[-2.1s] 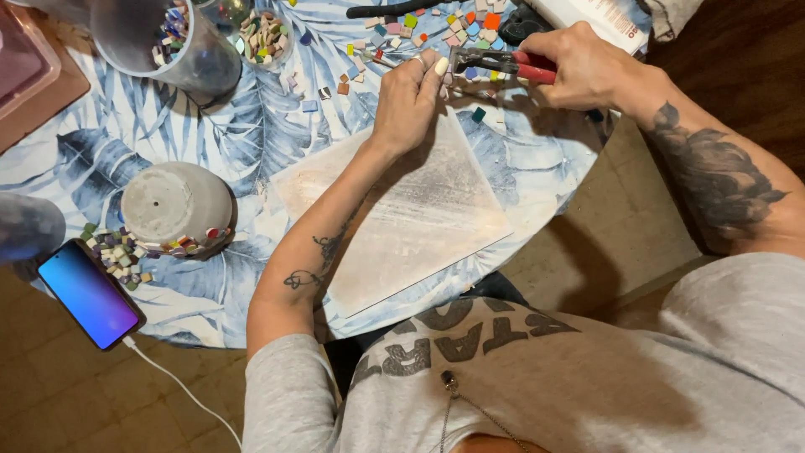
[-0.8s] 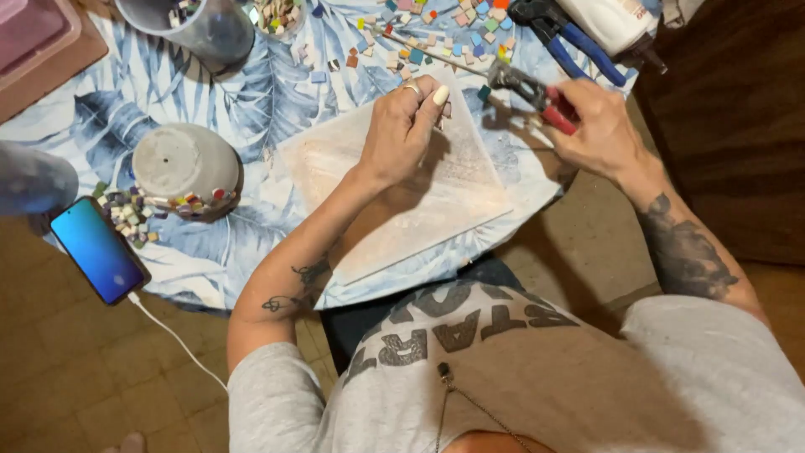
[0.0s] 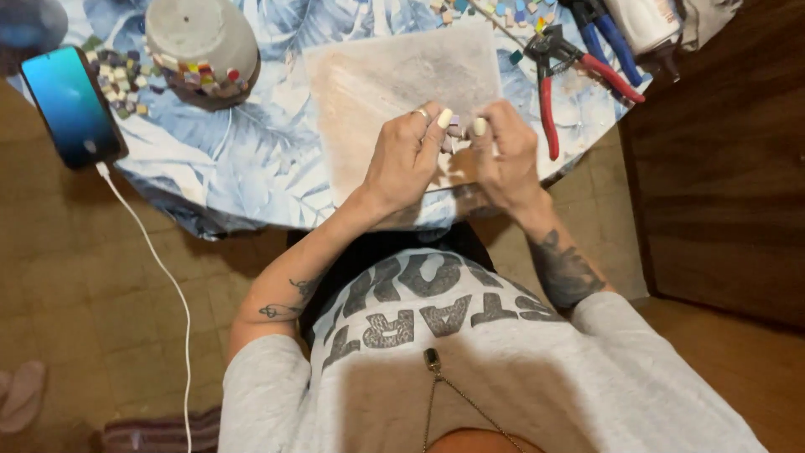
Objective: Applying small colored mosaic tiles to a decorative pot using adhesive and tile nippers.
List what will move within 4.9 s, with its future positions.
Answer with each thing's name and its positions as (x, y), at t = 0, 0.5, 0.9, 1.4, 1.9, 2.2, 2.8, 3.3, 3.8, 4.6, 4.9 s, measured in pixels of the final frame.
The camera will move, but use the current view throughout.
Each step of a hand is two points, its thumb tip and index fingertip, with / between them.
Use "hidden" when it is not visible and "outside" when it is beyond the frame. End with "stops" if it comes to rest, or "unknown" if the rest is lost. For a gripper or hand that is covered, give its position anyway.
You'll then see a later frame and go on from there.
small lilac mosaic tile: (455, 127) (428, 137) (429, 139) (431, 142) (430, 138) hidden hidden hidden hidden (443, 160) (448, 162)
left hand: (444, 116)/(453, 141) (414, 128)/(432, 135) (421, 144)/(439, 118) (424, 156)/(432, 126) (423, 154)/(425, 139) (427, 173)/(418, 143) (428, 198)/(421, 153) (428, 204)/(420, 151) (430, 206)/(422, 156) (436, 175)/(440, 157) (436, 174)/(443, 160)
right hand: (479, 124)/(471, 128) (441, 144)/(434, 165) (437, 133)/(427, 151) (437, 135)/(438, 159) (436, 131)/(442, 165) (432, 130)/(444, 150) (371, 81)/(379, 91) (479, 139)/(488, 145) (487, 147)/(495, 146) (451, 155)/(459, 181) (461, 158)/(460, 180)

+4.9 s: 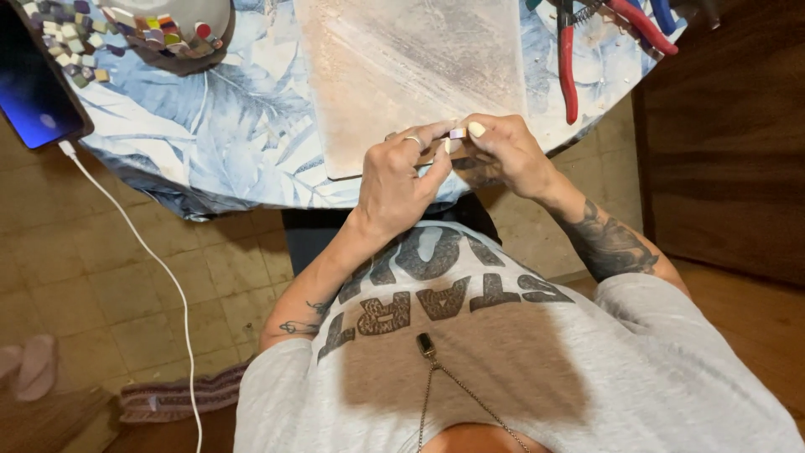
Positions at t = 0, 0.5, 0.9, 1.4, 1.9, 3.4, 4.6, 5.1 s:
left hand: (445, 148)/(453, 132) (446, 149)/(455, 133) (457, 151)/(457, 122) (458, 151)/(457, 130) (463, 162)/(460, 124) (428, 201)/(404, 132) (393, 179)/(403, 132) (383, 175)/(402, 133)
right hand: (473, 128)/(471, 153) (481, 135)/(462, 149) (468, 130)/(465, 157) (471, 127)/(468, 156) (466, 131)/(475, 153) (468, 133)/(478, 138) (418, 110)/(440, 124) (439, 117)/(457, 125)

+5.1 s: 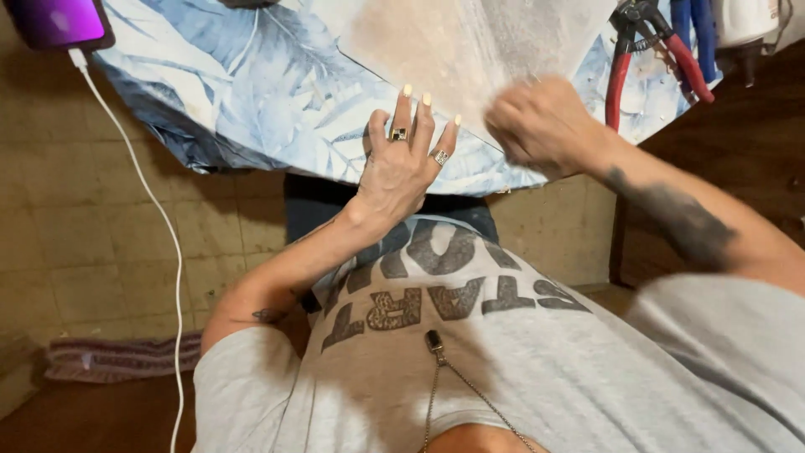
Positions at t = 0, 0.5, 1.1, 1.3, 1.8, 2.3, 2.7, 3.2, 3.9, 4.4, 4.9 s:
left hand: (422, 161)/(456, 121) (425, 156)/(453, 119) (422, 174)/(460, 119) (423, 164)/(454, 120) (422, 166)/(455, 122) (416, 166)/(454, 117) (424, 153)/(454, 119) (430, 191)/(454, 116) (500, 149)/(503, 136) (495, 156)/(500, 147) (491, 157)/(490, 144)

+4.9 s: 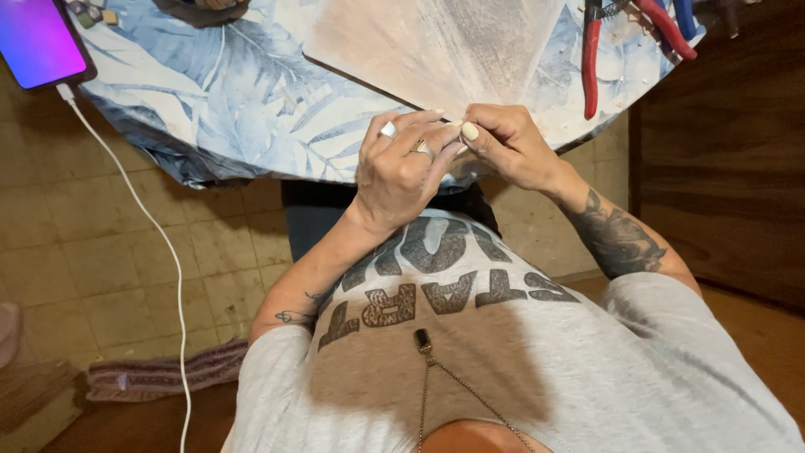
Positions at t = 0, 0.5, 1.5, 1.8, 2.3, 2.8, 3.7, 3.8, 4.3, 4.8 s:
small lilac mosaic tile: hidden hidden hidden hidden (473, 125) (456, 118) (425, 105) stops
left hand: (460, 142)/(458, 130) (452, 177)/(431, 100) (446, 188)/(426, 112) (441, 187)/(425, 115) (471, 148)/(473, 109) (399, 113)/(411, 91) (423, 118)/(414, 100) (423, 116)/(415, 100) (422, 114)/(429, 95) (423, 121)/(431, 100)
right hand: (465, 127)/(473, 151) (495, 121)/(511, 127) (373, 46)/(370, 42) (473, 121)/(484, 120) (488, 120)/(493, 138) (474, 126)/(482, 125) (429, 91)/(424, 108) (432, 92)/(427, 109) (438, 98)/(429, 112) (452, 106)/(432, 115)

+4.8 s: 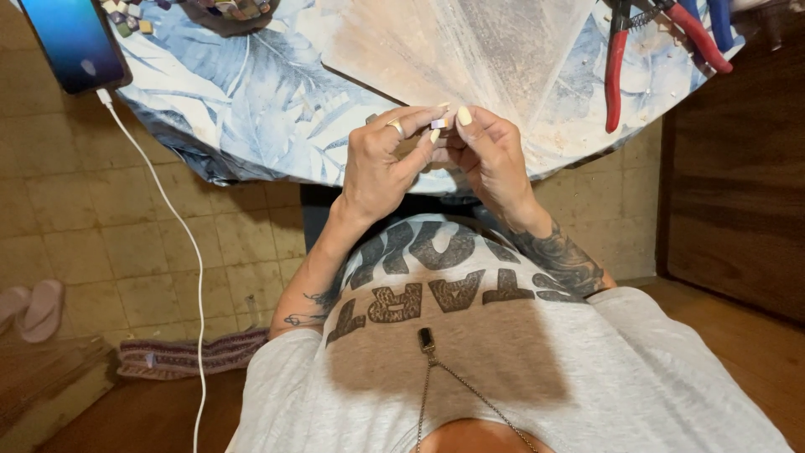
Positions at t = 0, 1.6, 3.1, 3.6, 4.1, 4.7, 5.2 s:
small lilac mosaic tile: (438, 123) hidden (538, 123) stops
white glue bottle: hidden outside (773, 71) (769, 72) (770, 77) (768, 84) (769, 89)
left hand: (432, 134)/(440, 113) (534, 118)/(520, 115) (537, 121)/(516, 125) (536, 122)/(506, 135) (538, 121)/(513, 130) stops
right hand: (462, 119)/(443, 126) (802, 10)/outside (683, 99)/outside (728, 114)/outside (793, 125)/(796, 39) (678, 115)/outside (686, 103)/outside

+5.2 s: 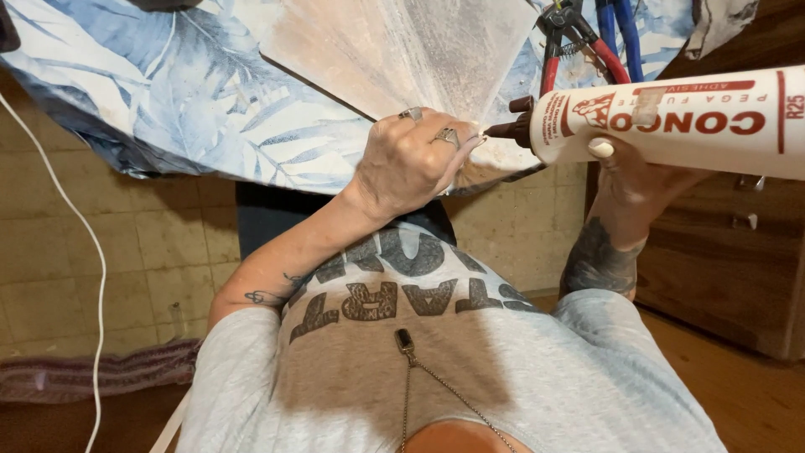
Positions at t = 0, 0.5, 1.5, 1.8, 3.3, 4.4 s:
small lilac mosaic tile: (482, 136) (481, 137) (482, 139) hidden outside outside
white glue bottle: (669, 122) (670, 123) (685, 111) (693, 35) outside outside
left hand: (481, 137)/(457, 145) (478, 139)/(451, 149) (479, 145)/(465, 142) (453, 141)/(454, 150) (149, 27)/(124, 6) (173, 27)/outside
right hand: (605, 128)/(744, 115) (601, 131)/(740, 132) (651, 124)/(738, 124) (686, 1)/outside outside outside

